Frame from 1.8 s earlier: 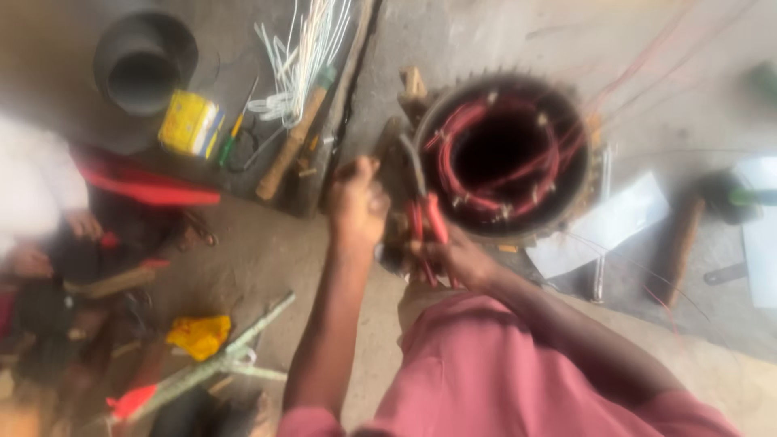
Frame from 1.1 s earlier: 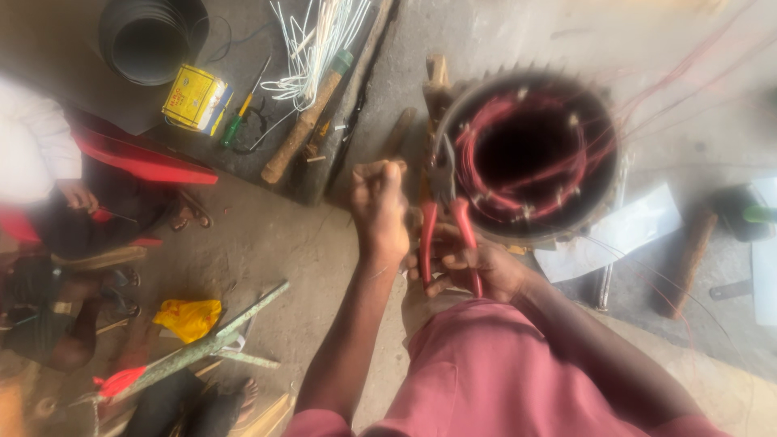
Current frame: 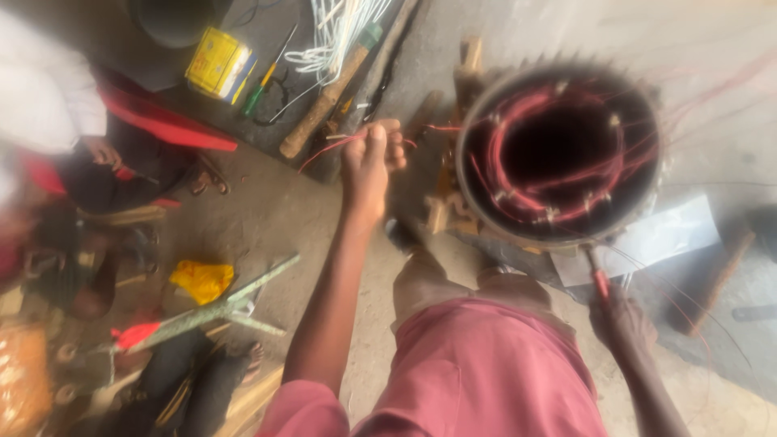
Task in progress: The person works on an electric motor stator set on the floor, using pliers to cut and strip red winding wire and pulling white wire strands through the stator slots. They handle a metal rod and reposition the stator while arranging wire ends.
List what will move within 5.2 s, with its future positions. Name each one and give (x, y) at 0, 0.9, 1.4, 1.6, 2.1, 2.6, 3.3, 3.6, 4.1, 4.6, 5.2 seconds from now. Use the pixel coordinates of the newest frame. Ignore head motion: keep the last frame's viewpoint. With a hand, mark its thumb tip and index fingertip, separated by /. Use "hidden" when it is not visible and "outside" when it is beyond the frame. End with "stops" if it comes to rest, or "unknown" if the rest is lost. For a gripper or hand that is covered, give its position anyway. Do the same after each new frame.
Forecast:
red-handled pliers: (599, 277) (563, 256) (537, 242) (537, 242) (537, 242) hidden hidden hidden hidden hidden hidden
bunch of red wire pieces: (354, 138) (397, 87) (387, 137) (374, 153) (363, 167) (394, 189) (409, 157) (403, 166) (407, 163) (415, 153) (425, 143)
left hand: (378, 128)/(394, 125) (411, 90)/(426, 97) (403, 150)/(417, 148) (394, 165)/(399, 163) (385, 179)/(390, 180) (380, 183)/(378, 181) (393, 172)/(386, 165) (391, 161)/(388, 159) (397, 158)/(399, 159) (418, 166)/(417, 164) (414, 165)/(414, 159)
right hand: (595, 299)/(606, 286) (488, 200)/(492, 189) (423, 174)/(421, 169) (428, 186)/(424, 192) (401, 224)/(399, 194) (408, 193)/(403, 195) (413, 163)/(412, 171) (410, 162)/(416, 156) (420, 172)/(416, 166) (422, 155)/(421, 154) (416, 148)/(416, 148)

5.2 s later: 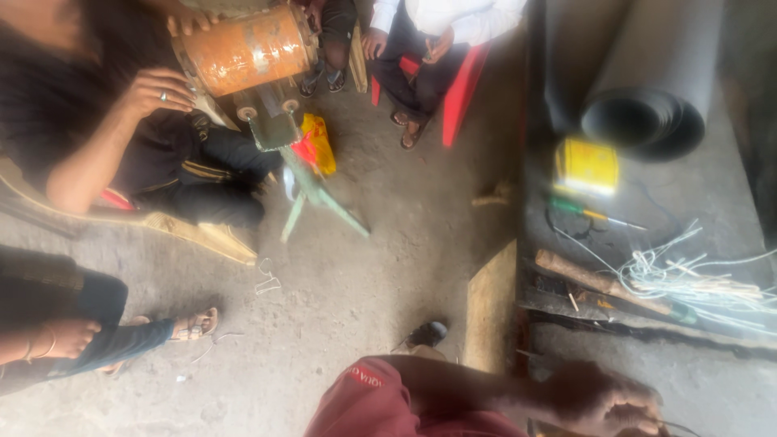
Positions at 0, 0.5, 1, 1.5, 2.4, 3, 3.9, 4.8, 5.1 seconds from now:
bunch of red wire pieces: (665, 425) (654, 432) outside outside outside outside outside outside outside
left hand: (649, 432)/(648, 424) outside outside outside (591, 436)/outside outside/(573, 436) outside outside outside
right hand: (626, 396)/(620, 391) (629, 404)/(625, 399) (635, 423)/(633, 417) outside/(642, 434) outside/(603, 436) outside/(596, 428) outside outside outside

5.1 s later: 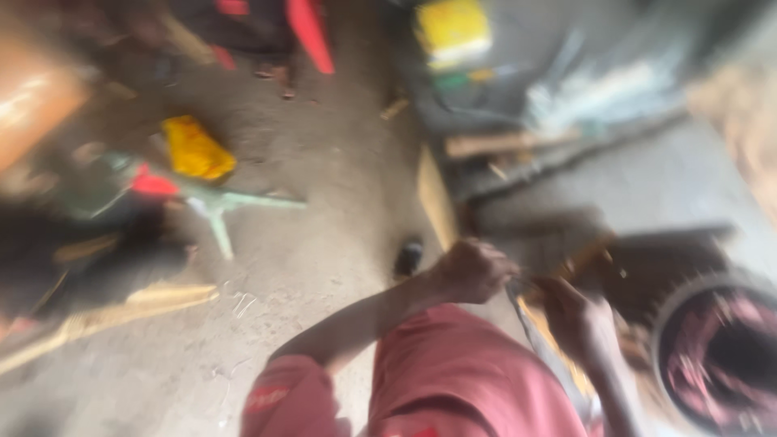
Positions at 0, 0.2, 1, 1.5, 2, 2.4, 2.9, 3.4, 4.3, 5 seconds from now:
bunch of red wire pieces: (520, 277) (508, 293) (509, 274) (512, 215) hidden hidden hidden hidden hidden hidden
white sleeve strand: hidden hidden hidden hidden hidden hidden (542, 184) (488, 283) (494, 348) (617, 367)
left hand: (505, 274)/(510, 271) (509, 310)/(517, 312) (510, 270)/(511, 264) (515, 222)/(512, 217) (521, 182)/(517, 181) (504, 146)/(499, 145) (479, 246)/(484, 248) (549, 107)/(554, 116) (494, 301)/(488, 306) (622, 344)/(618, 339)
right hand: (546, 290)/(538, 274) (556, 280)/(550, 274) (510, 293)/(527, 263) (497, 349)/(503, 341) (445, 401)/(447, 399) (448, 395)/(444, 399) (549, 223)/(541, 214) outside (503, 422)/(504, 411) (621, 395)/(623, 395)

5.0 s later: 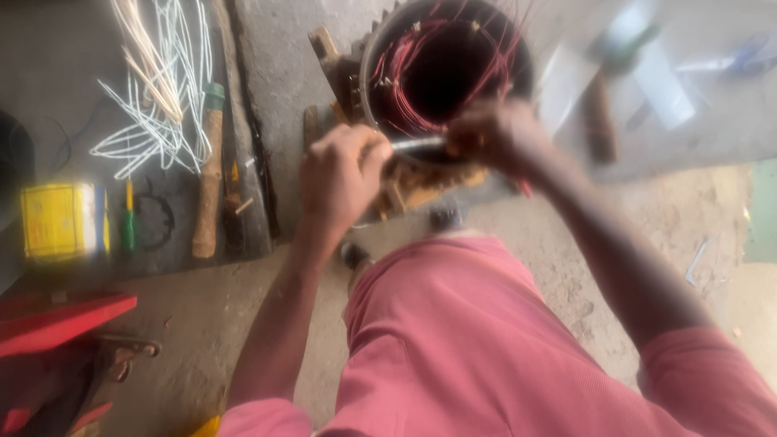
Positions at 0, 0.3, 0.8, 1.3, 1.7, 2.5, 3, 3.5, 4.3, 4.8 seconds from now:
white sleeve strand: (415, 144) (396, 130) (393, 128) (385, 126) (388, 124) (384, 124) (389, 131) (390, 132) (385, 132) (385, 136)
left hand: (382, 142)/(379, 140) (374, 131)/(364, 123) (388, 125)/(373, 95) (373, 125)/(365, 124) (368, 117)/(361, 122) (374, 126)/(366, 126) (374, 127)/(366, 126) (377, 132)/(367, 132) (370, 126)/(358, 122) (367, 120)/(366, 124)
right hand: (451, 141)/(450, 140) (438, 131)/(442, 131) (445, 142)/(447, 140) (423, 154)/(428, 149) (448, 121)/(451, 124) (405, 138)/(418, 140) (413, 134)/(428, 143) (402, 130)/(419, 137) (403, 137)/(410, 142) (412, 136)/(423, 145)

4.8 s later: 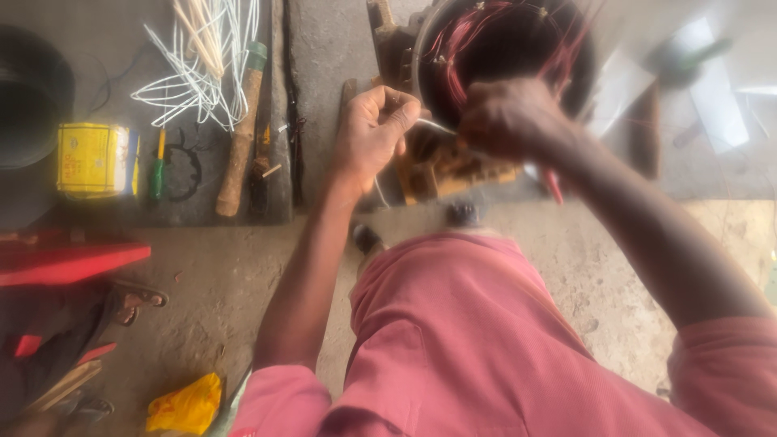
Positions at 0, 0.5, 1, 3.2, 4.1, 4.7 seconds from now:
white sleeve strand: (432, 124) (425, 132) (350, 153) (270, 166) (293, 153) (275, 111)
blue-handled scissors: outside outside outside hidden (403, 167) (343, 154)
left hand: (419, 105)/(416, 108) (403, 120)/(405, 119) (268, 180)/(259, 166) (267, 218)/(258, 226) (297, 194)/(289, 195) (276, 139)/(266, 145)
right hand: (459, 128)/(469, 138) (463, 140)/(471, 137) (499, 189)/(494, 179) unknown

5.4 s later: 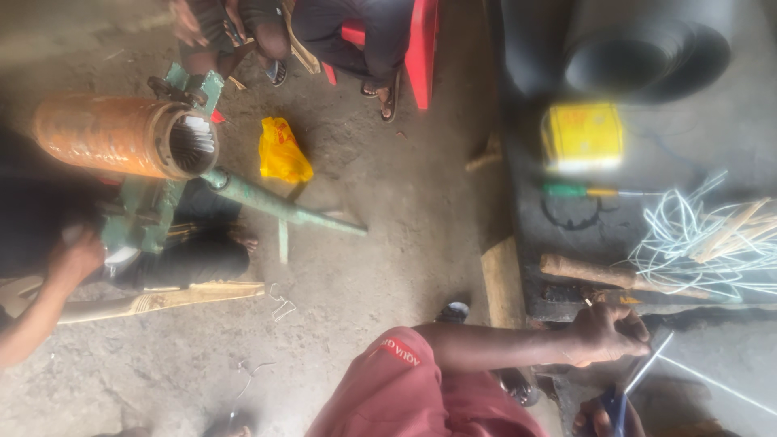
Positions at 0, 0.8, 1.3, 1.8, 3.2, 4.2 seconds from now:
white sleeve strand: (686, 368) (652, 367) (651, 377) (588, 377) outside outside
blue-handled scissors: (626, 391) (645, 410) (633, 396) stops
left hand: (646, 352)/(642, 337) (690, 335)/(687, 378) (684, 389)/(688, 378) (713, 429)/(719, 426) outside outside
right hand: (600, 402)/(596, 386) (612, 407)/(617, 388) (608, 394)/(628, 386) (668, 415)/(672, 413) outside outside

